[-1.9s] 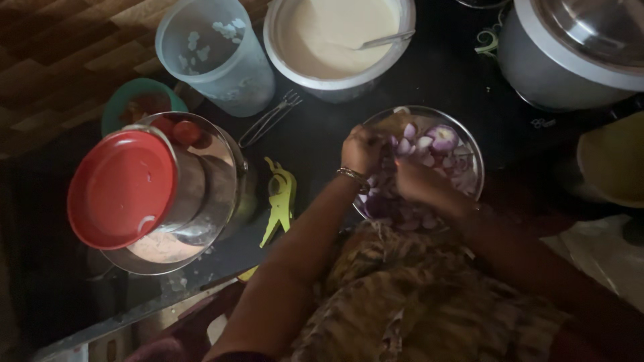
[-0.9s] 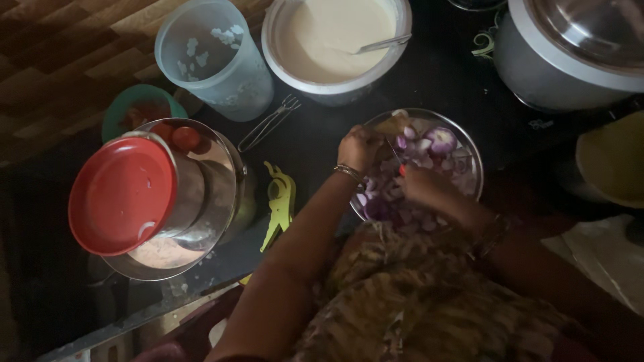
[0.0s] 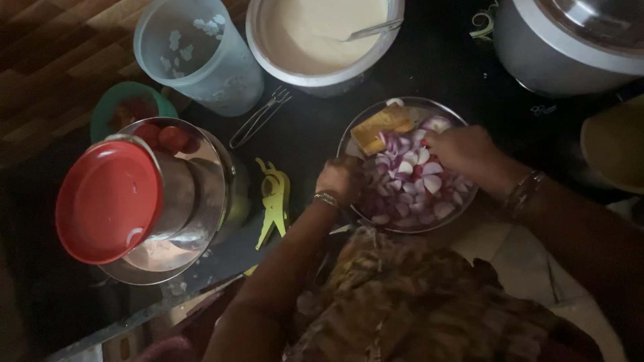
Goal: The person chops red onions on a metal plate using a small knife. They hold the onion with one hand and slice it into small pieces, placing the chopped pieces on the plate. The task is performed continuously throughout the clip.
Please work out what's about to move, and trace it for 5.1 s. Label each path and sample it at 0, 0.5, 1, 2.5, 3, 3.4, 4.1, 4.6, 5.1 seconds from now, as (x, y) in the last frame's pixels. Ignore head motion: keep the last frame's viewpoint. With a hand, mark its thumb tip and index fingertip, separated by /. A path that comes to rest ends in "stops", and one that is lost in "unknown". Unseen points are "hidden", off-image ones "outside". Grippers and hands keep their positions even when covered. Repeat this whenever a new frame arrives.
small red-handled knife: (425, 144) (426, 150) (405, 146) (399, 150) (396, 155) (400, 157) (392, 159) (397, 157) (405, 156)
red onion piece: hidden (352, 149) (384, 130) (384, 138) (381, 141) (383, 142) (380, 143) (383, 141) (387, 142)
left hand: (366, 176)/(360, 168) (360, 156)/(342, 142) (385, 141)/(373, 122) (380, 139)/(380, 131) (379, 139)/(380, 131) (379, 138)/(378, 131) (375, 137)/(376, 131) (374, 136)/(376, 129) (386, 143)/(385, 134)
right hand: (431, 141)/(436, 153) (431, 155)/(439, 155) (410, 162)/(420, 158) (398, 167)/(405, 161) (400, 173)/(407, 165) (401, 175)/(410, 168) (395, 173)/(403, 170) (398, 174)/(405, 170) (401, 171)/(410, 164)

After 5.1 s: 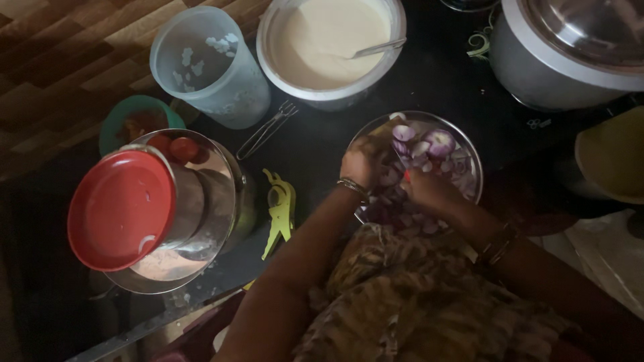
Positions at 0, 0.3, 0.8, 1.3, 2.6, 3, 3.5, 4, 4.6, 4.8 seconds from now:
small red-handled knife: (404, 170) (400, 162) (402, 174) (445, 157) (401, 165) (401, 164) (400, 162) (391, 164) (431, 144) (428, 161)
red onion half: (402, 133) (402, 133) (402, 133) hidden (388, 149) (385, 150) (384, 150) (381, 151) hidden hidden
left hand: (386, 157)/(385, 148) (382, 153)/(380, 145) (379, 148)/(376, 140) (402, 158)/(410, 144) (382, 148)/(381, 141) (378, 148)/(376, 144) (376, 147)/(377, 142) (376, 150)/(378, 144) (404, 191)/(411, 163) (372, 222)/(374, 195)
right hand: (401, 184)/(409, 178) (399, 179)/(407, 175) (400, 188)/(403, 189) (441, 171)/(446, 173) (402, 182)/(411, 178) (396, 179)/(406, 177) (396, 178)/(408, 175) (398, 182)/(399, 176) (432, 158)/(442, 158) (432, 172)/(438, 168)

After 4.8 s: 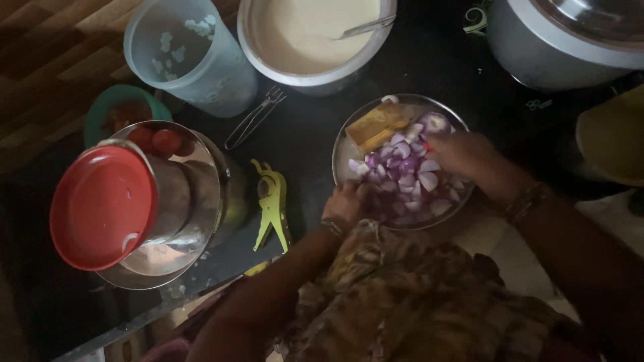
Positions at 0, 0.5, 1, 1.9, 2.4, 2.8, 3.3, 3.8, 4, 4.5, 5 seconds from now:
small red-handled knife: (426, 145) (441, 114) (396, 142) (399, 149) (392, 144) (390, 144) (388, 145) (389, 149) (392, 155) (393, 155) (396, 148)
red onion piece: hidden (361, 145) (377, 130) (383, 135) (377, 139) (375, 140) (376, 137) stops
left hand: (368, 208)/(370, 181) (375, 143)/(356, 129) (377, 138)/(367, 121) (384, 143)/(388, 130) (376, 136)/(377, 124) stops
right hand: (429, 156)/(436, 151) (451, 137)/(455, 143) (403, 161)/(413, 158) (397, 164)/(406, 159) (394, 164)/(401, 164) (397, 169)/(400, 164) (387, 165)/(396, 158) (386, 167)/(393, 156) (395, 173)/(404, 168) (394, 174)/(405, 167) (393, 164)/(403, 157)

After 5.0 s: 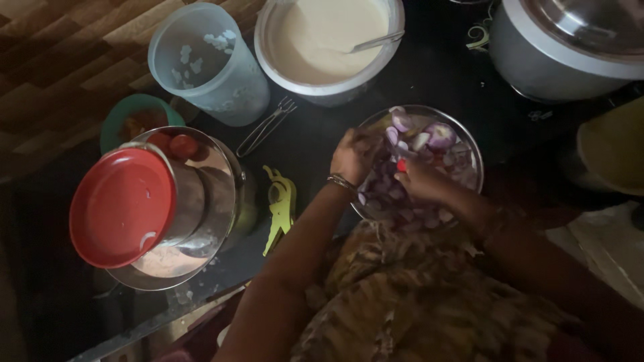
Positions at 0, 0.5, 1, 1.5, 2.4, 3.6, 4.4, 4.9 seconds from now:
small red-handled knife: (399, 161) (394, 157) (394, 160) (399, 167) (404, 189) (418, 156) (396, 151) (397, 155)
red onion half: (401, 122) (401, 122) (401, 122) (401, 122) (401, 122) (379, 129) (385, 142) (385, 141)
right hand: (397, 176)/(406, 169) (392, 173)/(401, 167) (396, 177)/(406, 172) (401, 185)/(412, 179) (403, 200)/(400, 201) (423, 176)/(428, 178) (402, 169)/(402, 167) (399, 173)/(404, 173)

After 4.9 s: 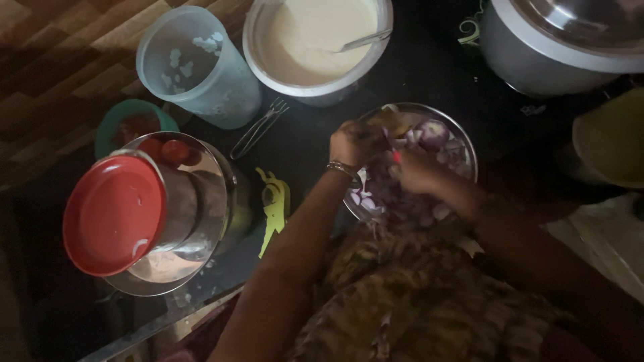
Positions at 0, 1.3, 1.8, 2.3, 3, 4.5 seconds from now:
small red-handled knife: (393, 152) (393, 160) (387, 153) (437, 161) (422, 134) (419, 109)
large peeled red onion: (433, 135) (433, 135) (433, 135) (433, 135) (422, 141) (425, 102)
left hand: (375, 136)/(372, 131) (370, 136)/(369, 133) (372, 138)/(369, 135) (384, 139)/(382, 115) (369, 168)/(375, 150) (403, 150)/(396, 135)
right hand: (396, 170)/(402, 169) (391, 176)/(400, 173) (392, 170)/(393, 163) (439, 175)/(435, 178) (425, 149)/(420, 118) (416, 118)/(429, 98)

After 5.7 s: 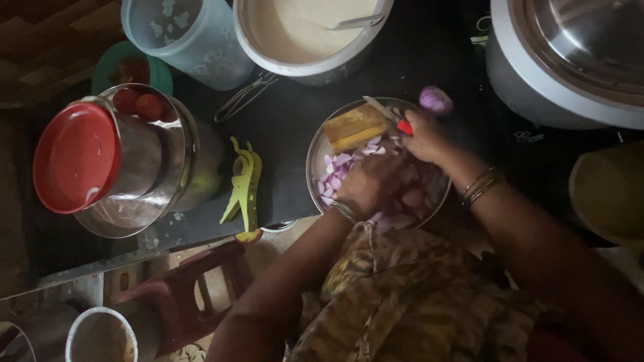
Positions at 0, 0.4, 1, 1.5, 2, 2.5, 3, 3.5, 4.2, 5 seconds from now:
small red-handled knife: (395, 119) (391, 116) (412, 146) (448, 147) (471, 139) (478, 136) stops
steel mixer jar with purple handle: hidden hidden hidden hidden hidden hidden outside outside outside (595, 293)
left hand: (397, 192)/(407, 167) (383, 180)/(384, 141) (347, 171)/(346, 158) (347, 187)/(351, 173) (331, 199)/(322, 179) (319, 179)/(321, 159) (364, 182)/(352, 183) (621, 237)/(614, 227) outside (476, 268)/(461, 244)
right hand: (397, 134)/(402, 107) (398, 131)/(400, 108) (415, 159)/(415, 153) (452, 155)/(454, 137) (451, 171)/(480, 138) (469, 213)/(508, 187) (453, 303)/(464, 282) (538, 359)/(545, 340) outside/(523, 361) (568, 311)/(568, 292)

